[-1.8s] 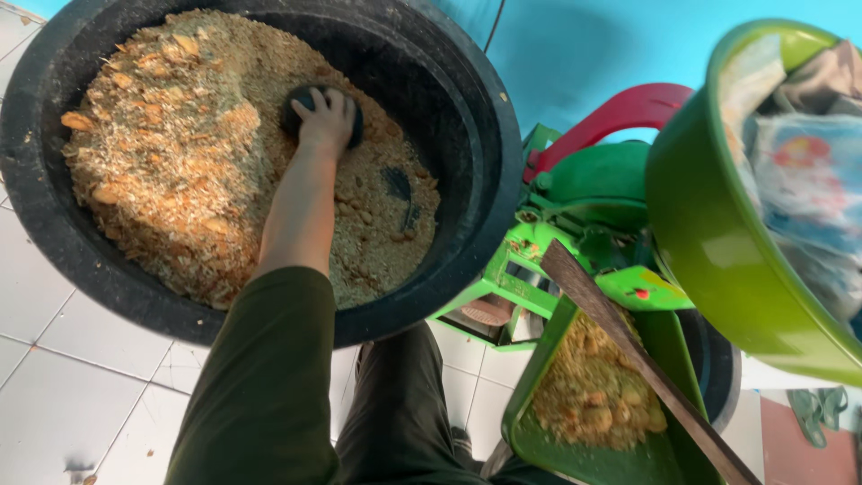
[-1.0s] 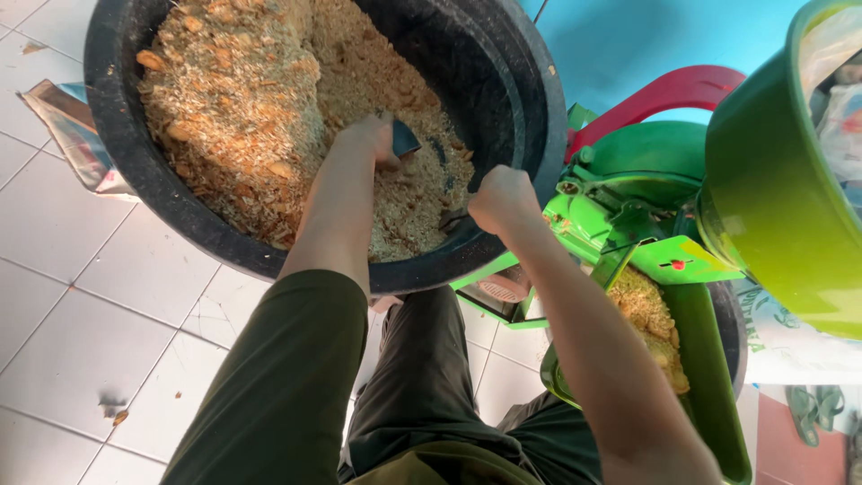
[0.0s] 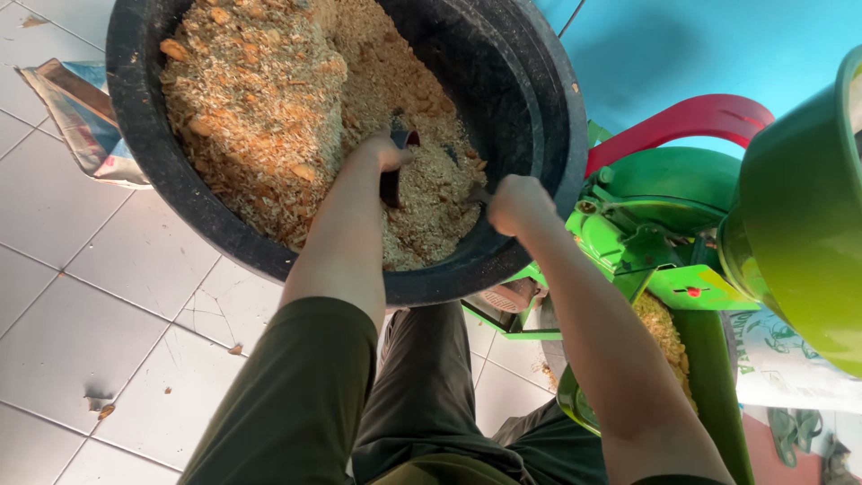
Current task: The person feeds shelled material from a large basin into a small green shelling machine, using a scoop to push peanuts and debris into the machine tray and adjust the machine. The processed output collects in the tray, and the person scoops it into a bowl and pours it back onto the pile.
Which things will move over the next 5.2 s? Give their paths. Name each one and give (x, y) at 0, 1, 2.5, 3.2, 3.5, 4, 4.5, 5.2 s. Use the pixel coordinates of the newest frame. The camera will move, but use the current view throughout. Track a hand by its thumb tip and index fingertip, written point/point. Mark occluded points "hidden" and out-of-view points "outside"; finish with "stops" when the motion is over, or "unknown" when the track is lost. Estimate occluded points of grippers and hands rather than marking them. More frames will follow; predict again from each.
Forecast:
black bowl with red interior: (400, 163) (402, 165) (449, 163) (393, 159) (363, 154) (480, 222) (671, 317) (689, 335)
long wooden spatula: (482, 197) (471, 219) (529, 154) (543, 125) (495, 169) (689, 316) (804, 478) outside
left hand: (429, 159)/(389, 111) (430, 162)/(386, 112) (431, 162)/(438, 145) (370, 165)/(367, 136) (334, 165)/(329, 131) (420, 240)/(442, 211) (625, 322)/(629, 247) (654, 350)/(679, 262)
right hand: (497, 215)/(501, 216) (480, 220)/(480, 222) (479, 206)/(497, 200) (508, 251)/(518, 239) (500, 349)/(499, 317) outside/(801, 442) outside outside

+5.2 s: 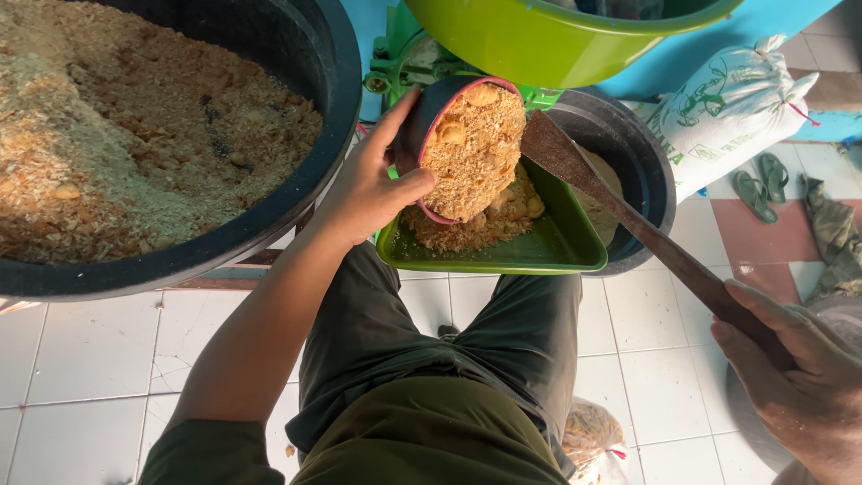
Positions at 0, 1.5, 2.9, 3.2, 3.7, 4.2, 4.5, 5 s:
black bowl with red interior: (462, 148) (464, 149) (471, 157) (472, 158) (475, 158) (475, 159) (478, 155) (479, 150)
long wooden spatula: (652, 238) (601, 249) (601, 249) (601, 249) (597, 243) (622, 245) (616, 240) (608, 244)
left hand: (436, 179)/(416, 86) (434, 169)/(414, 90) (446, 190)/(434, 96) (447, 196)/(432, 101) (446, 208)/(442, 105) (455, 210)/(444, 115) (458, 204)/(443, 113) (462, 199)/(440, 114)
right hand: (719, 330)/(737, 292) (504, 244)/(512, 245) (783, 334)/(784, 338) (664, 353)/(694, 326) (614, 277)/(623, 258) (665, 285)/(673, 268) (650, 283)/(658, 268) (622, 296)/(626, 272)

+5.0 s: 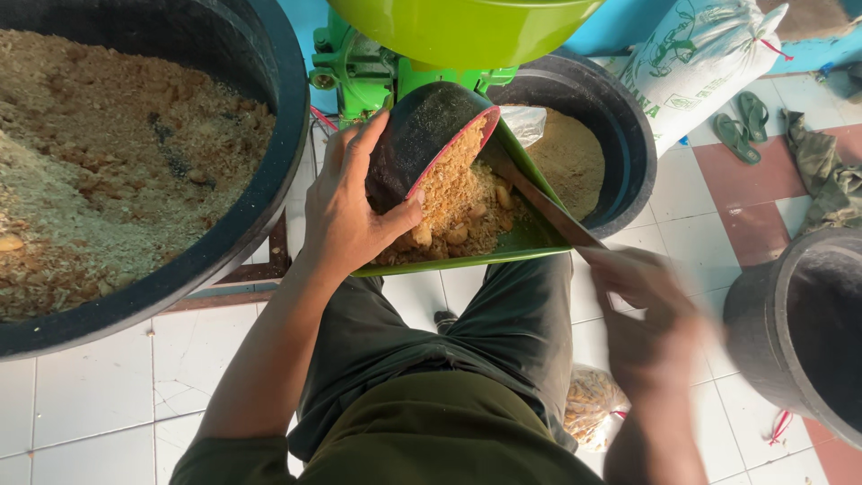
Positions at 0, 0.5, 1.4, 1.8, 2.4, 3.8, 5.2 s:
long wooden spatula: (571, 229) (559, 214) (559, 214) (559, 214) (559, 214) (559, 214) (573, 226)
right hand: (595, 277)/(596, 253) (473, 203)/(479, 194) (492, 200)/(494, 173) (551, 188)/(549, 179) (697, 218)/(700, 206) (675, 250)/(688, 248) (599, 282)/(606, 267)

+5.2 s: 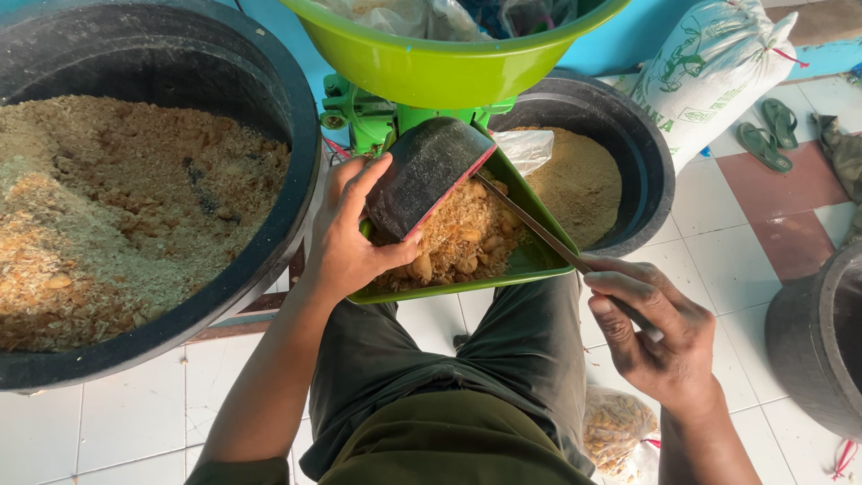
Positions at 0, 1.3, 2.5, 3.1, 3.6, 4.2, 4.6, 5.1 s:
black bowl with red interior: (427, 176) (429, 170) (445, 190) (430, 195) (178, 151) (224, 213) (219, 203) (219, 203)
long wooden spatula: (559, 247) (579, 285) (585, 267) (577, 267) (536, 184) (529, 174) (510, 176) (475, 164)
left hand: (417, 238)/(384, 158) (412, 235)/(379, 157) (417, 264)/(375, 197) (402, 271)/(362, 216) (181, 187)/(129, 192) (198, 193)/(192, 199) (390, 177)/(392, 157) (410, 203)/(410, 186)
right hand: (594, 300)/(599, 285) (637, 384)/(630, 354) (629, 347)/(621, 313) (617, 337)/(607, 307) (574, 237)/(574, 218) (563, 189)/(608, 187) (544, 185)/(587, 177) (498, 193)/(538, 180)

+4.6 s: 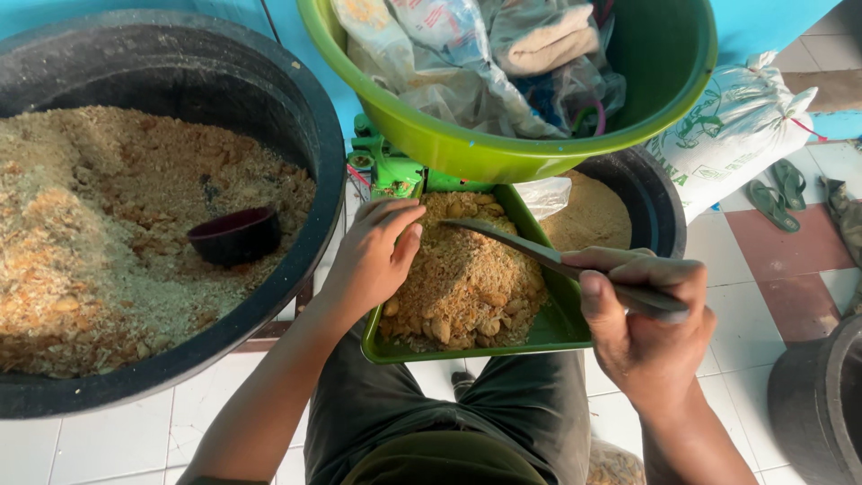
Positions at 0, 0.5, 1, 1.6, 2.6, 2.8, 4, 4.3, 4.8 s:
long wooden spatula: (555, 260) (513, 238) (547, 257) (542, 264) (528, 258) (537, 266) (570, 272) (564, 270) (591, 285)
left hand: (418, 228)/(421, 208) (431, 250)/(432, 232) (462, 269)/(466, 247) (465, 260)/(461, 250) (464, 249)/(452, 264) (462, 248)/(448, 264) (469, 231)/(433, 250) (457, 228)/(450, 233) (462, 220)/(437, 223)
right hand: (585, 267)/(631, 265) (533, 264)/(576, 257) (572, 279)/(615, 274) (562, 300)/(601, 293) (552, 304)/(584, 296) (569, 303)/(598, 296) (582, 308)/(649, 297) (566, 319)/(629, 295) (623, 326)/(683, 312)

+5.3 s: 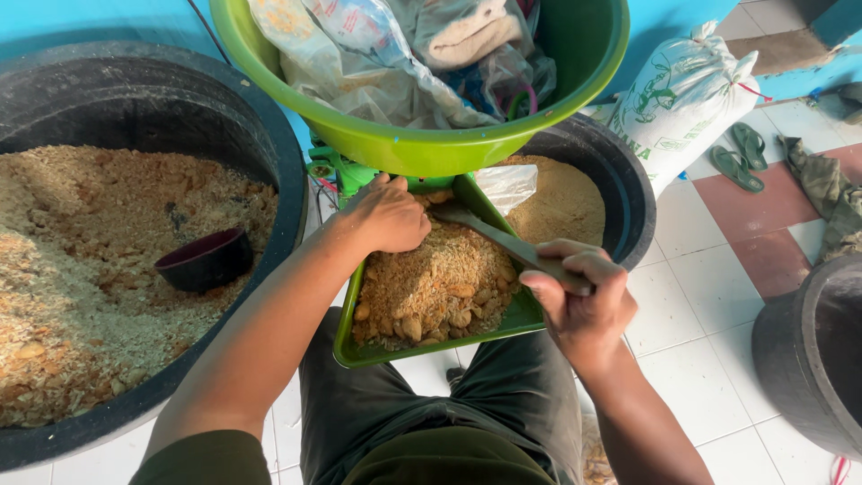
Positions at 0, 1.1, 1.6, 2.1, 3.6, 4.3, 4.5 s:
long wooden spatula: (515, 247) (497, 259) (486, 250) (545, 274) (523, 265) (494, 244) (485, 251)
left hand: (420, 218)/(389, 240) (413, 232)/(396, 232) (400, 248)/(396, 231) (404, 248)/(403, 232) (411, 266)/(415, 245) stops
right hand: (528, 286)/(584, 271) (520, 295)/(553, 289) (516, 298)/(537, 287) (597, 318)/(639, 303) (557, 298)/(592, 293) (519, 272)/(550, 267) (508, 288)/(529, 280)

